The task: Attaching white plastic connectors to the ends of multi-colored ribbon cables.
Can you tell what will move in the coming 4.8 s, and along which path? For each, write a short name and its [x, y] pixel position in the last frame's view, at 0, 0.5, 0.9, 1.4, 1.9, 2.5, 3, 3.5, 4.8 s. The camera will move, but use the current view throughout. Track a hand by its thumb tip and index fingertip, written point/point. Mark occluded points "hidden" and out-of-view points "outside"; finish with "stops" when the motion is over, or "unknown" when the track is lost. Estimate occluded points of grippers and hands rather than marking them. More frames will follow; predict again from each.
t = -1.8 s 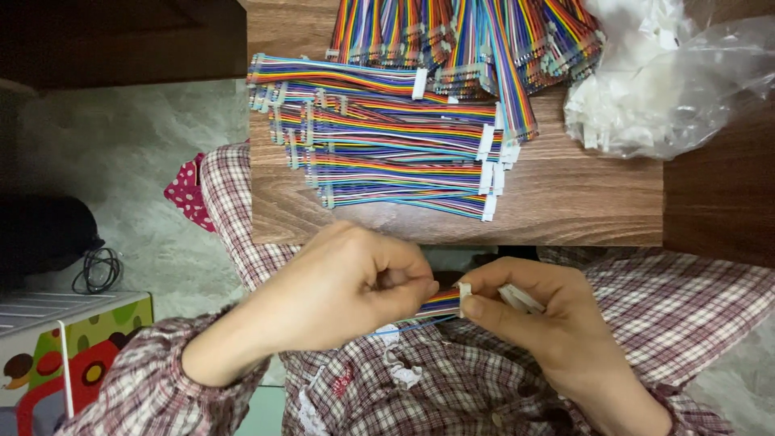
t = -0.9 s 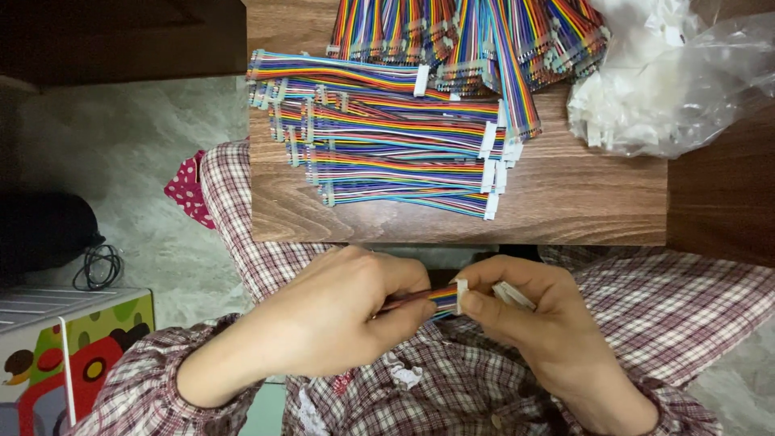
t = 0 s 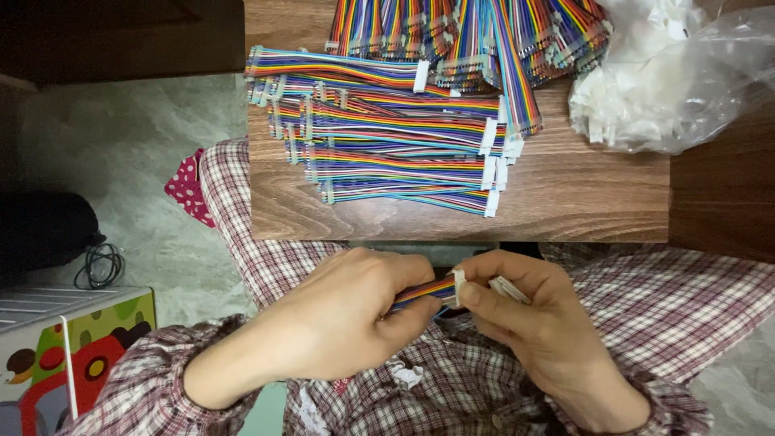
rainbow ribbon cable with white connector: [412, 296] [374, 275] [372, 270] [386, 186] [375, 188] stops
rainbow ribbon cable: [512, 65] [512, 65] [512, 65] [512, 65] [544, 20] [469, 154] [408, 205] [397, 257] [419, 336]
handful of white plastic connectors: [509, 291] [519, 277] [518, 273] [595, 185] hidden hidden [487, 313] [482, 337] hidden
left hand: [427, 304]/[402, 312] [445, 290]/[434, 275] [449, 284]/[445, 280] [461, 178]/[448, 154] [446, 232]/[446, 210] [465, 255]/[450, 250] [446, 256]/[466, 249] [366, 193]/[401, 188] [464, 302]/[475, 314]
right hand: [463, 288]/[457, 283] [481, 276]/[475, 262] [484, 269]/[477, 261] [557, 149]/[547, 131] [566, 93]/[570, 129] [467, 275]/[446, 285] [437, 303]/[432, 320] [428, 333]/[418, 344] [469, 251]/[439, 268]

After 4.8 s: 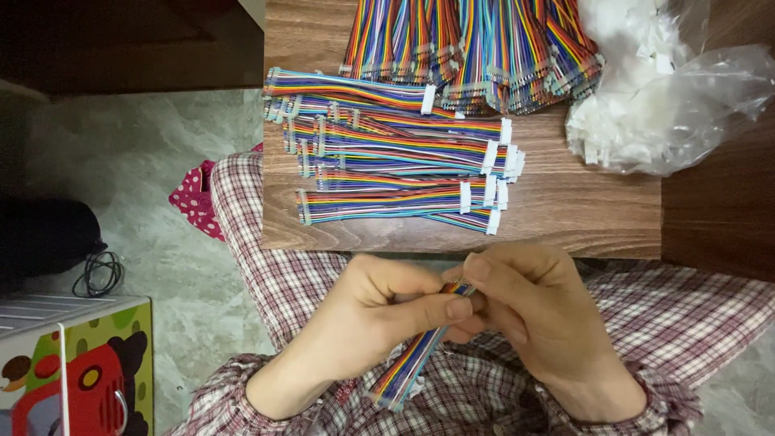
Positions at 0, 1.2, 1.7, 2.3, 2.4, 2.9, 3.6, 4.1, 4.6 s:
rainbow ribbon cable: [424, 343] [428, 348] [427, 343] [443, 285] [438, 277] [410, 347] [413, 350] [381, 359] [384, 355]
handful of white plastic connectors: hidden hidden [523, 321] [521, 301] [504, 285] [506, 335] [491, 318] hidden hidden
white plastic connector: hidden hidden hidden hidden [493, 269] [467, 297] [449, 324] [467, 333] [465, 337]
left hand: [467, 310]/[477, 323] [471, 316]/[479, 332] [467, 309]/[472, 327] [461, 292]/[470, 304] [446, 289]/[458, 298] [447, 338]/[459, 343] [450, 361]/[454, 374] [440, 354]/[443, 366] [443, 352]/[432, 373]
right hand: [471, 262]/[443, 278] [487, 263]/[448, 294] [496, 259]/[517, 358] [520, 237]/[462, 248] [523, 252]/[473, 224] [473, 303]/[452, 282] [469, 336]/[444, 292] [476, 336]/[461, 326] [474, 340]/[451, 322]

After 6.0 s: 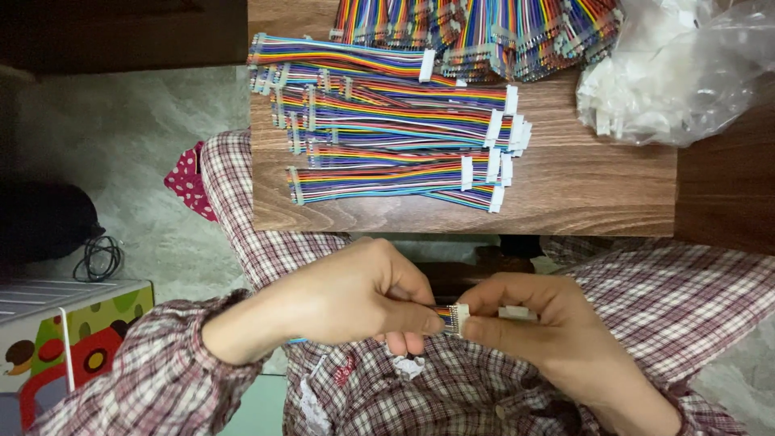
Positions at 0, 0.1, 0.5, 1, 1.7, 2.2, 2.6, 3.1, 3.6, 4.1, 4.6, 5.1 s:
rainbow ribbon cable: [381, 327] [388, 324] [394, 319] [391, 316] [390, 306] [357, 294] [366, 277] [373, 143] [393, 144] stops
rainbow ribbon cable: hidden hidden hidden hidden hidden hidden hidden hidden outside outside outside [478, 138]
handful of white plastic connectors: [517, 312] [514, 311] [508, 307] [500, 309] [508, 303] [512, 296] [529, 298] [548, 300] [545, 301] [541, 302] [528, 301] [514, 299]
white plastic connector: [461, 319] [460, 310] [456, 304] [450, 305] [459, 299] [465, 291] [475, 280] [479, 144] [486, 134] stops
left hand: [442, 327]/[424, 344] [445, 323]/[426, 345] [439, 314]/[411, 344] [435, 315]/[396, 335] [430, 297]/[400, 326] [440, 283]/[449, 267] [440, 308]/[441, 305] [452, 160]/[431, 148] [473, 70]/[464, 32] outside outside [440, 294]/[431, 255]
right hand: [460, 324]/[458, 320] [459, 317]/[456, 313] [457, 307]/[453, 306] [448, 309]/[442, 308] [458, 301]/[456, 301] [470, 291]/[463, 289] [479, 281]/[471, 274] [523, 243]/[495, 253] [530, 245]/[502, 256] [517, 245]/[488, 258] [480, 245]/[448, 258] [472, 263]/[463, 302]

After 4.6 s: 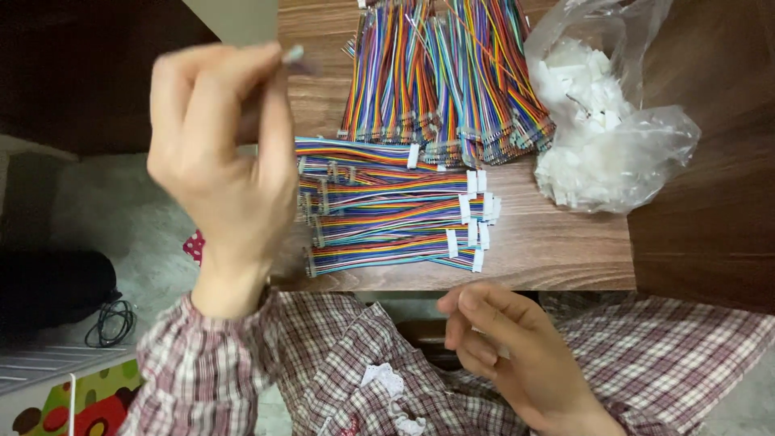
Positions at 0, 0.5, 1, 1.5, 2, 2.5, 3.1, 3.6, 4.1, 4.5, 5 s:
rainbow ribbon cable: [294, 58] [456, 208] [406, 254] [407, 294] [422, 376] [422, 381] [419, 371] [395, 366] [399, 364] [396, 372] [390, 390]
handful of white plastic connectors: [513, 347] [501, 346] [488, 345] [494, 370] [512, 312] hidden hidden [486, 331] [485, 348] [490, 357] [496, 366]
white plastic connector: hidden hidden hidden hidden hidden hidden hidden [478, 312] [473, 309] [468, 333] [464, 356]
left hand: [266, 63]/[273, 51] [426, 338]/[418, 305] [446, 308]/[459, 296] [384, 249]/[408, 247] [467, 341]/[448, 371] [463, 343]/[467, 358] [456, 339]/[462, 357] [435, 332]/[448, 339] [439, 355]/[447, 372] [439, 366]/[443, 385] [435, 373]/[444, 386]
right hand: [465, 297]/[439, 310] [458, 312]/[453, 348] [441, 340]/[442, 358] [445, 367]/[459, 390] [449, 310]/[443, 320] [465, 304]/[446, 319] [479, 303]/[457, 322] [485, 327]/[447, 272] [475, 316]/[439, 279] [463, 334]/[458, 335] [471, 359]/[440, 340]

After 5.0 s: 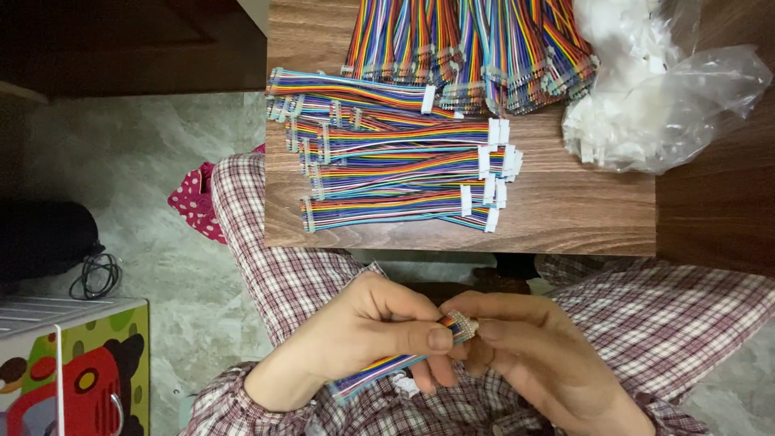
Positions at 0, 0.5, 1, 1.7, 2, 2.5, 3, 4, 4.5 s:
rainbow ribbon cable: [397, 360] [418, 362] [409, 360] [381, 358] [386, 354] [387, 352] [385, 346] [377, 339] [402, 327]
white plastic connector: [472, 326] [477, 319] [459, 328] [475, 333] [474, 335] [473, 336] [469, 335] [454, 322] [460, 320]
left hand: [446, 344]/[453, 356] [462, 352]/[462, 372] [461, 360]/[455, 381] [447, 358]/[446, 375] [450, 352]/[448, 372] [452, 356]/[444, 375] [450, 349]/[437, 369] [447, 336]/[425, 354] [443, 331]/[411, 353]
right hand: [481, 329]/[447, 308] [485, 318]/[461, 260] [473, 331]/[453, 296] [483, 338]/[462, 324] [483, 341]/[462, 334] [484, 340]/[462, 325] [479, 341]/[459, 327] [456, 331]/[450, 328] [461, 326]/[459, 323]

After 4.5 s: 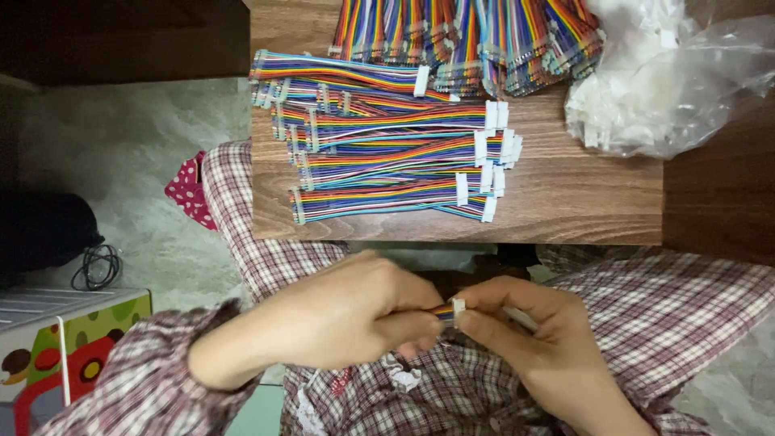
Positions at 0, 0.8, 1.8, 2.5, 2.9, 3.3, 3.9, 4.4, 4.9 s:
rainbow ribbon cable: [394, 322] [400, 308] [388, 269] [369, 143] stops
rainbow ribbon cable: hidden hidden hidden outside outside [461, 63] [445, 159] [435, 168] [408, 199]
handful of white plastic connectors: [521, 319] [511, 311] hidden [551, 277] [530, 266] [487, 226] hidden hidden hidden
white plastic connector: [458, 311] [458, 303] [483, 259] [466, 154] stops
left hand: [439, 323]/[406, 347] [438, 313]/[397, 324] [459, 284]/[453, 281] [497, 88]/[459, 115] [498, 57]/[465, 104] [435, 167]/[413, 208] [453, 248]/[418, 264] [461, 258]/[493, 257] [435, 229]/[459, 224]
right hand: [459, 316]/[456, 313] [463, 304]/[454, 293] [495, 262]/[486, 256] [533, 228]/[513, 241] [507, 205]/[487, 223] [458, 158]/[439, 179] [452, 272]/[447, 322] [450, 276]/[457, 315] [441, 298]/[424, 305]

